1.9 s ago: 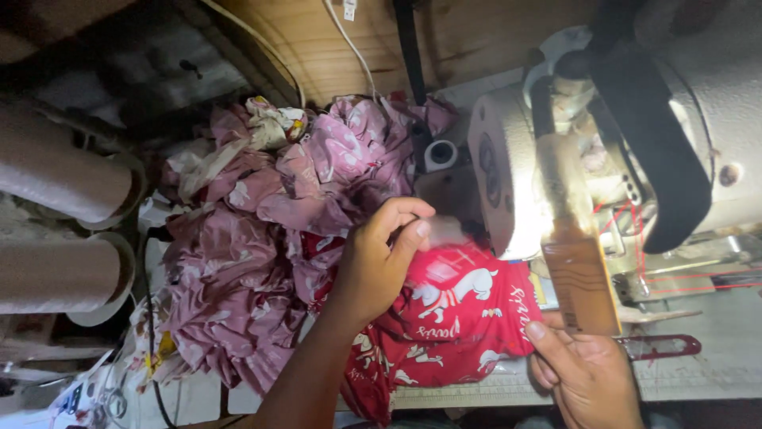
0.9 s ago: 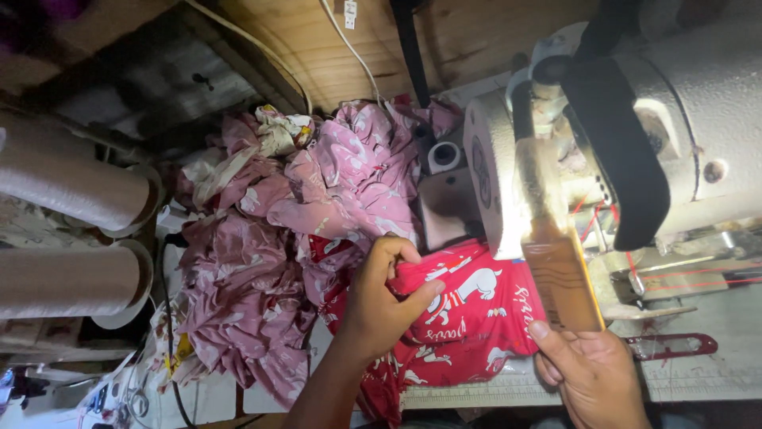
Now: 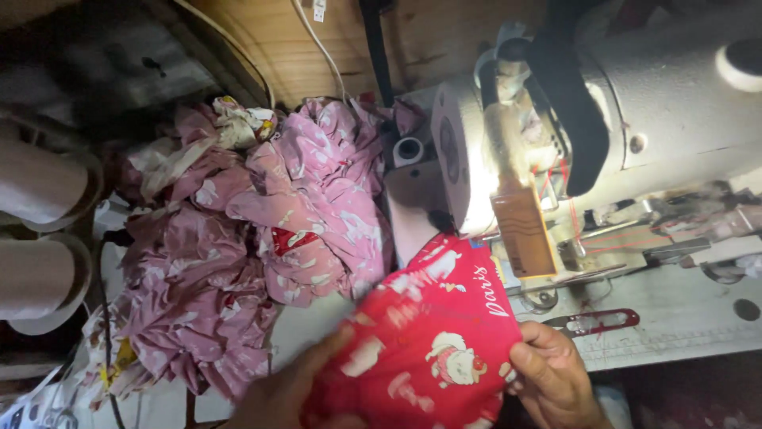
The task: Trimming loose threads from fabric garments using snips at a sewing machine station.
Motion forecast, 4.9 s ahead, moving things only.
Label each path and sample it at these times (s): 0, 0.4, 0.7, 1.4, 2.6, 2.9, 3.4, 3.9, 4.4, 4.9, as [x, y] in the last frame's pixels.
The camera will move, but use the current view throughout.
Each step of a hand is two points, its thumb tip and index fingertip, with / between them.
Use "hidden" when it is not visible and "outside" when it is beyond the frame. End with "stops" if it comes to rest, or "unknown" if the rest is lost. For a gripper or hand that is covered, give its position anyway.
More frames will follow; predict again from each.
red printed garment: [423, 346] [414, 313] [403, 297] [396, 322] [374, 285] [358, 299] [354, 293] [372, 278] [351, 318] [356, 308]
red-handled thread snips: [592, 323] [592, 323] [592, 323] [592, 323] [592, 323] [592, 323] [592, 323] [592, 323] [579, 285] [449, 309]
left hand: [337, 420]/[339, 335] [315, 340]/[331, 282] [314, 320]/[322, 266] [291, 303]/[299, 319] [292, 232]/[286, 245] [444, 242]/[440, 236] [456, 229]/[438, 232] [360, 160]/[355, 147] [417, 321]/[411, 295] [425, 331]/[415, 318]
right hand: [517, 349]/[509, 347] [511, 374]/[510, 354] [496, 343]/[498, 330] [499, 344]/[497, 333] [489, 282]/[490, 330] unknown

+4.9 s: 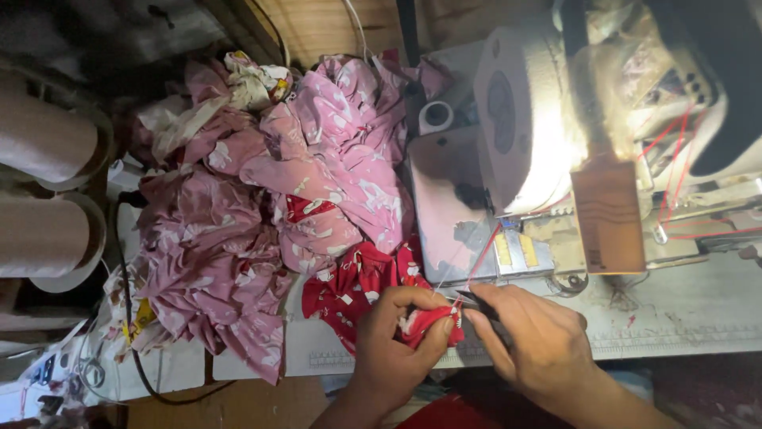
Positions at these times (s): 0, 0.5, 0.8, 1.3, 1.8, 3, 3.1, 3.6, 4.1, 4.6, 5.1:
red printed garment: [371, 292] [378, 294] [385, 301] [365, 296] [370, 297] [374, 303] [386, 306] [383, 322] [390, 316] [382, 328] [421, 329]
red-handled thread snips: [476, 304] [525, 330] [504, 354] [514, 311] hidden [488, 354] [518, 344] [531, 355] [523, 374] [524, 366] [567, 352]
left hand: [444, 320]/[435, 306] [442, 336]/[442, 345] [428, 362]/[422, 342] [438, 356]/[461, 336] [434, 364]/[457, 347] [405, 336]/[403, 303] [409, 337]/[408, 293] [420, 344]/[439, 306] [431, 352]/[449, 311] [433, 348]/[451, 308] [410, 329]/[421, 299]
right hand: [471, 314]/[476, 288] [505, 348]/[505, 298] [474, 354]/[476, 355] [504, 328]/[506, 288] [480, 333]/[482, 336] [466, 340]/[461, 339] [497, 326]/[492, 337] [518, 361]/[517, 323] [495, 370]/[486, 351] [499, 372]/[492, 321] [536, 348]/[540, 359]

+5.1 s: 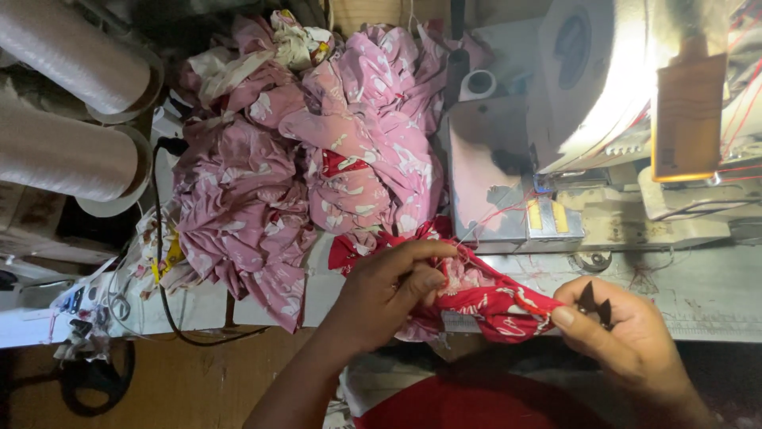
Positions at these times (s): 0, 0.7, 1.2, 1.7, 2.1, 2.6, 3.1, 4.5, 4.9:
red printed garment: [446, 284] [462, 291] [445, 295] [437, 305] [433, 314] [436, 331] [450, 324] [460, 324] [469, 327]
red-handled thread snips: [593, 310] [602, 348] [584, 394] [513, 413] [505, 382] [528, 345] [574, 357] [549, 413] [595, 349]
left hand: [440, 277]/[453, 252] [408, 244]/[409, 227] [512, 316]/[516, 305] [458, 381]/[458, 378] [457, 393]/[458, 386] [451, 344]/[456, 338] [467, 337]/[470, 335] [481, 362]/[481, 354] [477, 332]/[482, 335]
right hand: [557, 314]/[559, 326] [578, 342]/[571, 335] [565, 381]/[555, 371] [507, 387]/[505, 371] [503, 384]/[466, 341] [499, 350]/[496, 347] [533, 345]/[529, 325] [494, 381]/[525, 366] [564, 341]/[551, 356]

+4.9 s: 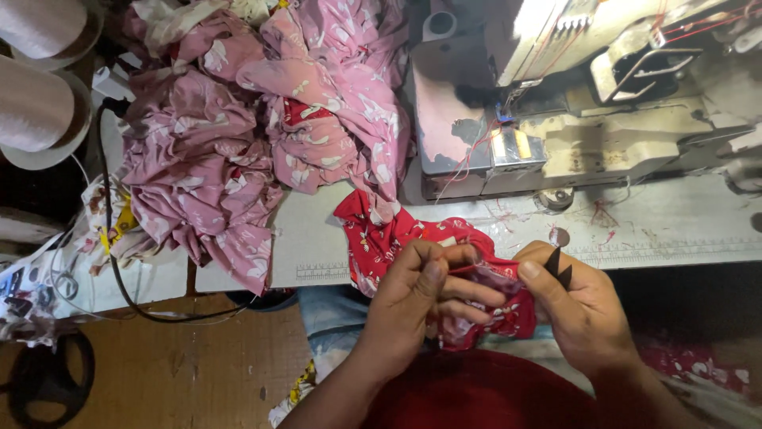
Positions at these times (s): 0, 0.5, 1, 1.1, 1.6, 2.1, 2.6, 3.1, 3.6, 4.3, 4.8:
red printed garment: [435, 262] [432, 248] [452, 260] [447, 259] [450, 256] [470, 254] [474, 253] [457, 252] [452, 252] [713, 376] hidden
red-handled thread snips: [557, 272] [533, 281] [596, 261] [614, 253] [616, 248] [632, 240] [657, 223] [625, 263] [623, 274] [703, 189] [703, 189]
left hand: [442, 262]/[448, 268] [473, 299]/[473, 293] [390, 220]/[412, 219] [282, 193]/[318, 196] [502, 275]/[503, 251] [424, 251]/[427, 241] [354, 242]/[343, 240] [523, 269]/[517, 258] [531, 271]/[531, 264] [631, 362]/[654, 341] [319, 90]/[333, 78]
right hand: [528, 267]/[516, 286] [516, 291]/[540, 276] [547, 255]/[535, 251] [562, 246]/[548, 244] [575, 243]/[562, 242] [582, 228]/[575, 230] [596, 216]/[588, 215] [572, 277]/[586, 243] [568, 271]/[566, 254] [569, 349]/[575, 319] unknown

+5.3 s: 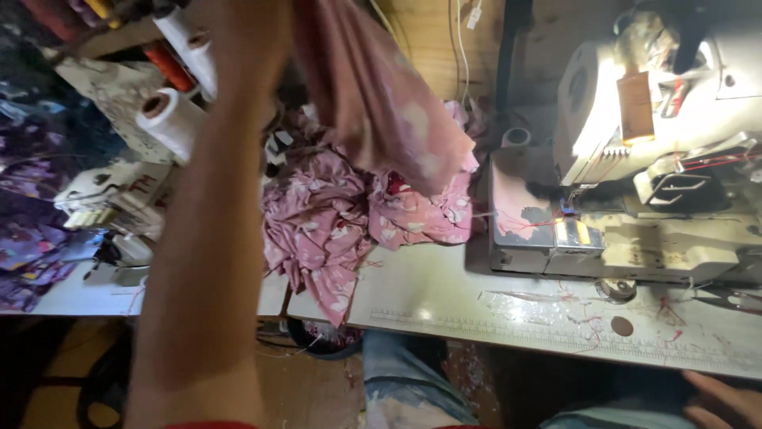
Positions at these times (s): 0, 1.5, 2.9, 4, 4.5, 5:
pink printed garment with red cuff: [381, 101] [469, 320] [435, 260] [424, 268] stops
left hand: [352, 50]/[355, 39] [392, 217]/[381, 238] [561, 350]/[573, 346] [485, 376]/[477, 362] [502, 392]/[507, 369] [486, 375]/[496, 351]

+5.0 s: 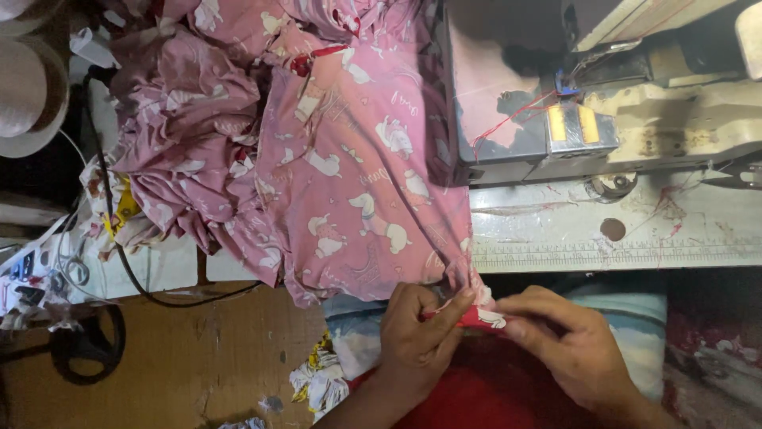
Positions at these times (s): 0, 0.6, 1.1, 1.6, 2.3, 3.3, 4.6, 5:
pink printed garment with red cuff: [363, 191] [364, 192] [364, 137] [372, 125] [371, 124] [392, 129] [380, 112] [364, 113]
left hand: [457, 312]/[469, 291] [454, 310]/[473, 291] [513, 61]/[508, 78] [518, 68]/[537, 34] [567, 26]/outside [522, 53]/[534, 22] [542, 66]/[528, 85] [571, 84]/[531, 97]
right hand: [508, 327]/[499, 305] [526, 310]/[514, 291] [550, 161]/[529, 220] [571, 170]/[540, 214] [572, 164]/[542, 200] [589, 171]/[597, 204] [570, 116]/[600, 170] [536, 145]/[517, 150]

